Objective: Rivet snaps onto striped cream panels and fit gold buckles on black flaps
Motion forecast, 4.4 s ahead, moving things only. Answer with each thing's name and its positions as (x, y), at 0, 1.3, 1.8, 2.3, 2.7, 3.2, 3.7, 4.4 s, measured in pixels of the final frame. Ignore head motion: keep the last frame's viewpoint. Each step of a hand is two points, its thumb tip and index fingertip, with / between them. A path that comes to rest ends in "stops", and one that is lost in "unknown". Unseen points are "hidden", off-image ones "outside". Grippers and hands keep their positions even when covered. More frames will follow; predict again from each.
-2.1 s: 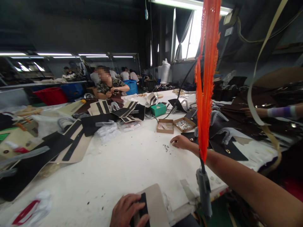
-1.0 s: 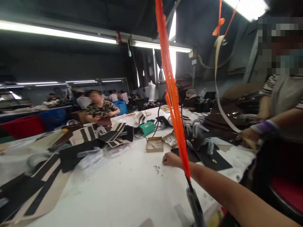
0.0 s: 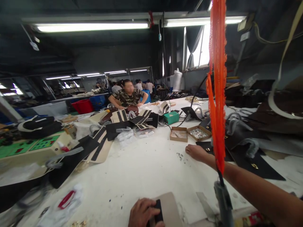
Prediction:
black flap with striped cream back: (163, 212) outside (167, 214) (168, 222) outside outside outside outside
right hand: (185, 152)/(187, 152) (189, 157)/(188, 159) (189, 158)/(187, 160) (188, 157)/(188, 158) (189, 159)/(188, 160) (189, 158)/(190, 161) (231, 163)/(231, 164) (163, 216)/(163, 218)

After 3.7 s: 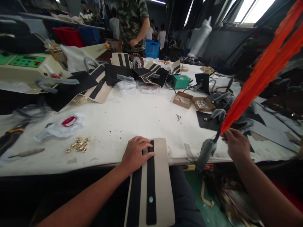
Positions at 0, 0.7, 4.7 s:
black flap with striped cream back: (151, 184) (150, 188) (151, 158)
right hand: (224, 129)/(221, 131) (153, 149)/(153, 150) (204, 161)/(201, 155)

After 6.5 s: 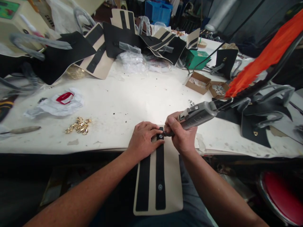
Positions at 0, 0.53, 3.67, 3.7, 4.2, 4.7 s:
black flap with striped cream back: (159, 173) (159, 176) hidden hidden hidden (165, 150)
gray electric screwdriver on orange strap: (195, 117) (188, 120) (229, 145) stops
right hand: (168, 117)/(169, 125) (161, 125)/(167, 129) unknown

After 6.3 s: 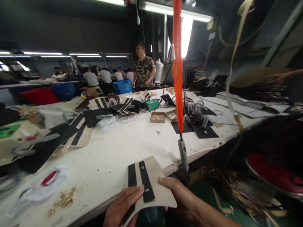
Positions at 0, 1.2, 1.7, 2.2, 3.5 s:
black flap with striped cream back: (149, 186) (150, 158) (144, 172) (136, 189) (145, 202)
right hand: (159, 175)/(156, 188) (170, 170)/(163, 177) unknown

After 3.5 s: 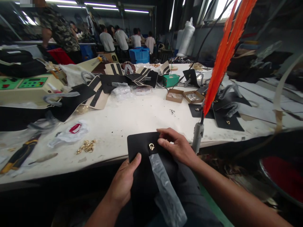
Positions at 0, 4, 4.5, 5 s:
black flap with striped cream back: (71, 102) (58, 97) (48, 72) (72, 126)
right hand: (160, 142)/(157, 136) (81, 93)/(88, 94) (73, 66)/(78, 70) unknown

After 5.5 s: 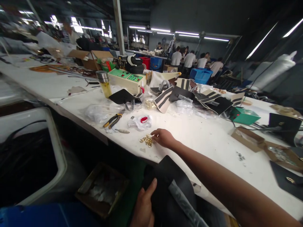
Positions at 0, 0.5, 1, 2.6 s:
black flap with striped cream back: (173, 192) (171, 193) (186, 189) outside
gold buckle: hidden (159, 137) (203, 188) outside
left hand: (155, 178)/(152, 176) (162, 178)/(159, 172) (185, 187)/(178, 178) outside
right hand: (153, 137)/(151, 136) (161, 140)/(159, 139) (202, 191)/(203, 192) outside

